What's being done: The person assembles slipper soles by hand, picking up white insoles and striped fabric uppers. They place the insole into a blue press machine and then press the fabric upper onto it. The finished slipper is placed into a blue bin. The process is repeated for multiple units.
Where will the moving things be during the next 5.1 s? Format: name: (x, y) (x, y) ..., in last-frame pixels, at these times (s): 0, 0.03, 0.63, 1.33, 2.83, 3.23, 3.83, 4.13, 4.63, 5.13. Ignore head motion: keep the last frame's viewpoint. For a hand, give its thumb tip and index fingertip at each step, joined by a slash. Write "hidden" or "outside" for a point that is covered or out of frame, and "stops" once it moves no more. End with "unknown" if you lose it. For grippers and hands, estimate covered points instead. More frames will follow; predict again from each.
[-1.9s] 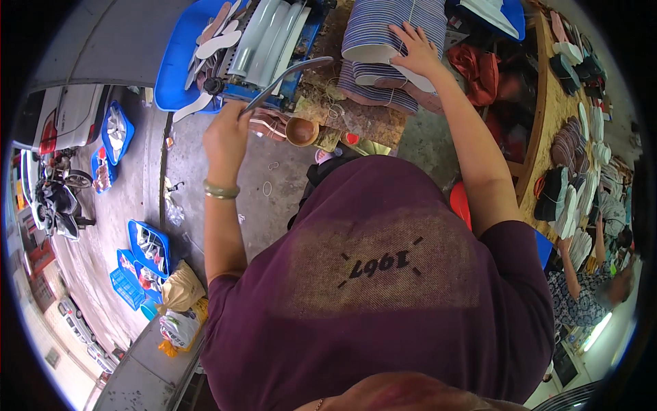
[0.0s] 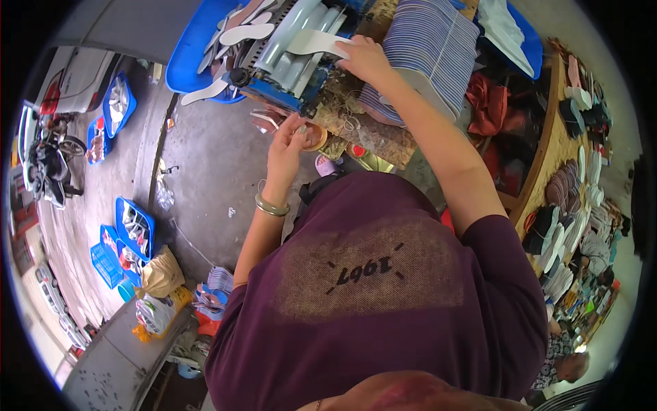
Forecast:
stack of striped-edge insoles: (413, 78) (413, 78) (418, 76) (423, 82) (304, 100) (248, 132) (234, 153) (229, 177) (257, 182) (227, 163)
white insole: hidden hidden hidden hidden hidden hidden (328, 48) (330, 38) (236, 25) (236, 25)
left hand: (302, 129)/(297, 113) (307, 129)/(303, 113) (397, 76)/(390, 40) (392, 85)/(389, 48) (314, 151)/(301, 99) (269, 152)/(280, 130) (236, 165)/(259, 143) (232, 191)/(253, 165) (278, 187)/(275, 167) (223, 167)/(246, 142)
right hand: (345, 58)/(341, 42) (345, 56)/(340, 40) (433, 74)/(435, 53) (428, 72)/(432, 52) (352, 145)/(339, 114) (301, 178)/(288, 130) (366, 74)/(352, 51) (360, 52)/(352, 32) (322, 222)/(300, 172) (390, 75)/(378, 46)

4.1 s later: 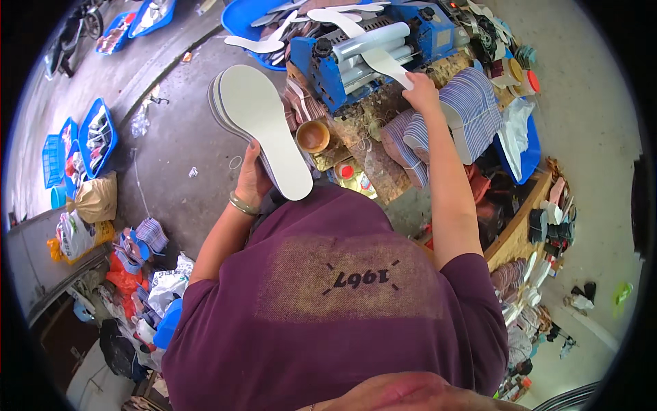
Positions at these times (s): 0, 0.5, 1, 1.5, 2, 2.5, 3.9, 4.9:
stack of striped-edge insoles: (259, 125) (288, 137) (273, 106) (230, 49) (264, 23) (237, 31) (269, 86) (254, 86)
white insole: (388, 67) (330, 7) stops
white insole: hidden hidden (403, 69) (405, 65) (352, 9) stops
white insole: hidden hidden hidden hidden hidden (377, 48) (320, 19) (320, 19)
left hand: (252, 140)/(276, 130) (299, 160)/(300, 142) (267, 111)/(291, 104) (215, 48)/(253, 50) (260, 40)/(273, 37) (234, 38)/(250, 39) (279, 100)/(289, 94) (261, 92)/(276, 89)
right hand: (407, 91)/(410, 73) (324, 211)/(330, 156) (426, 121)/(431, 95) (425, 83)/(425, 72) (262, 77)/(295, 42) (383, 92)/(397, 67) (313, 131)/(326, 94) (344, 108)/(340, 87)

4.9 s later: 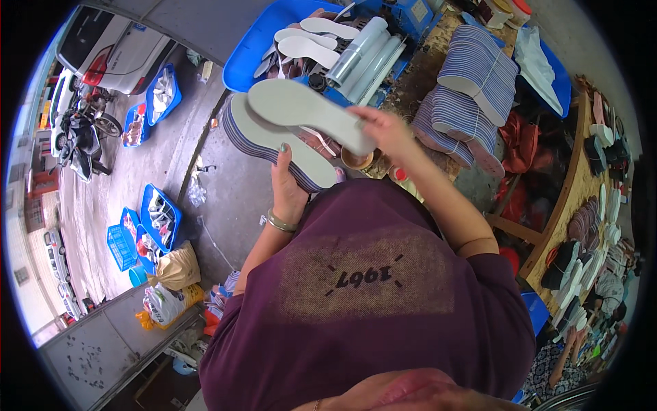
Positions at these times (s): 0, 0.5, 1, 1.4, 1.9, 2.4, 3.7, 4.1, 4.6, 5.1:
stack of striped-edge insoles: (275, 144) (272, 144) (274, 139) (275, 137) (303, 71) (383, 90) (385, 77) (398, 68) (481, 116) (496, 144)
white insole: (308, 50) (308, 50) (308, 50) (308, 50) (308, 50) (308, 50) (305, 48) (293, 44) (362, 66) (407, 76)
white insole: (310, 113) (411, 50) (331, 16) stops
left hand: (283, 147)/(296, 138) (271, 149)/(291, 143) (279, 143)/(296, 138) (282, 140)/(295, 134) (270, 93)/(276, 88) (303, 54)/(300, 59) (291, 52)/(290, 50) (267, 46)/(270, 41) (344, 74)/(348, 65) (402, 84)/(404, 79)
right hand: (363, 128)/(350, 110) (441, 46)/(436, 46) (356, 87)/(356, 66) (315, 167)/(307, 131) (295, 133)/(317, 80) (316, 135)/(361, 108) (321, 124)/(363, 98) (340, 110)/(383, 83) (427, 143)/(455, 124) (448, 168)/(478, 149)

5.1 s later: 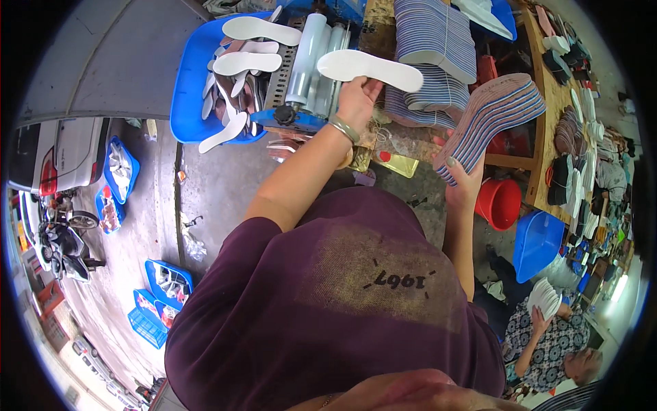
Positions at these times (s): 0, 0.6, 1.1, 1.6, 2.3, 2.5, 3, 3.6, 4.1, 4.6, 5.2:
stack of striped-edge insoles: (487, 119) (497, 117) (498, 134) (487, 125) (479, 128) (482, 129) (490, 131) (439, 106) (338, 102) (219, 126) (238, 139)
white insole: (370, 69) (359, 54) (351, 51) (354, 57) (365, 78) (362, 79) (344, 64) (245, 81) stops
white insole: hidden hidden hidden hidden hidden hidden hidden hidden hidden (363, 70) (344, 60)
left hand: (365, 77)/(364, 71) (347, 65)/(351, 64) (346, 63)/(355, 64) (351, 72)/(351, 67) (360, 71)/(364, 69) (364, 75)/(363, 71) (338, 61)/(345, 61) (437, 145)/(431, 104) (356, 120)/(353, 101) (232, 135)/(238, 115) (243, 147)/(252, 124)
right hand: (450, 160)/(469, 127) (464, 162)/(477, 125) (461, 177)/(478, 140) (454, 171)/(471, 132) (448, 173)/(462, 133) (452, 176)/(467, 137) (460, 177)/(473, 139) (421, 174)/(442, 122) (373, 165)/(370, 119) (399, 105)/(391, 78) (375, 73)/(365, 55)

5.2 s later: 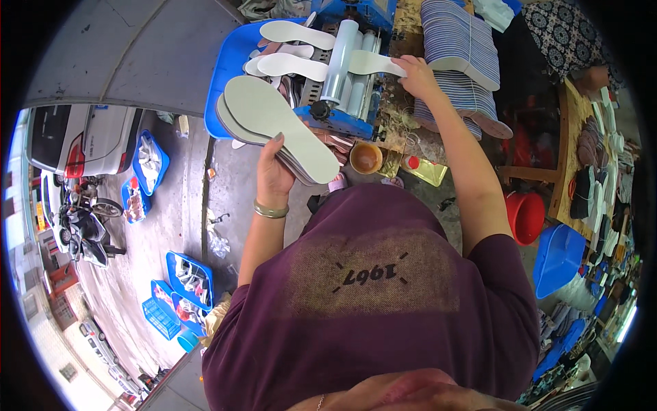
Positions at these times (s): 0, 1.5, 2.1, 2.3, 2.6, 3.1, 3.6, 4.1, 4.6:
stack of striped-edge insoles: (275, 128) (283, 148) (289, 149) (289, 145) (287, 139) (281, 136) (285, 143) (291, 142) (290, 137)
white insole: (376, 64) (284, 64) (284, 64) (284, 64) (284, 64) (284, 64) (284, 64) (284, 64) hidden
white insole: hidden (388, 46) (297, 46) stops
white insole: hidden hidden (290, 141) (291, 137) (353, 103) (401, 77) (384, 72) (286, 64) (286, 64)
left hand: (280, 136)/(289, 116) (289, 150)/(294, 128) (297, 150)/(298, 134) (298, 144)/(297, 130) (285, 136)/(306, 128) (276, 136)/(302, 126) (285, 145)/(299, 126) (299, 145)/(297, 131) (288, 131)/(307, 123)
right hand: (404, 78)/(395, 61) (427, 57)/(415, 34) (359, 107)/(352, 84) (353, 164)/(344, 144) (412, 106)/(404, 96) (443, 77)/(437, 74) (419, 68)/(416, 64) (385, 108)/(382, 96) (413, 99)/(404, 93)

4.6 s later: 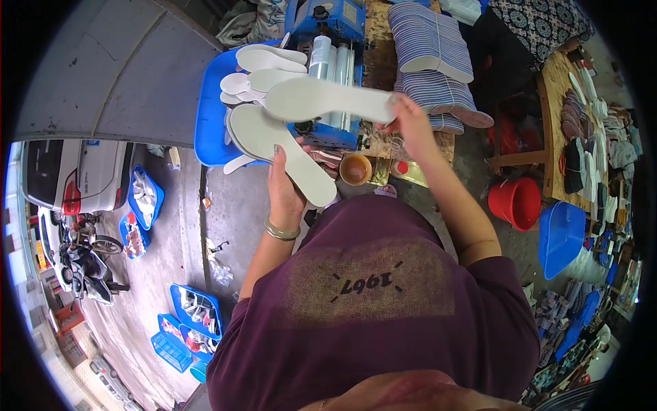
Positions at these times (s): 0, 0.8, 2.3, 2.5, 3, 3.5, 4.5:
white insole: (331, 101) (375, 56) (272, 58) (272, 58) (272, 58) (272, 58) hidden
white insole: hidden hidden (346, 95) (382, 86) (373, 76) (340, 73) (264, 79)
white insole: hidden hidden (284, 153) (282, 156) (279, 162) (285, 156) (349, 96)
left hand: (277, 147)/(294, 137) (274, 159)/(275, 145) (287, 145)/(300, 138) (280, 150)/(302, 146) (264, 156)/(297, 149) (269, 155)/(303, 147) (307, 154)/(314, 140)
right hand: (393, 102)/(383, 97) (412, 45)/(408, 45) (403, 101)/(394, 94) (423, 86)/(418, 81) (409, 70)/(405, 69) (372, 76)/(376, 66) (404, 82)/(393, 74)

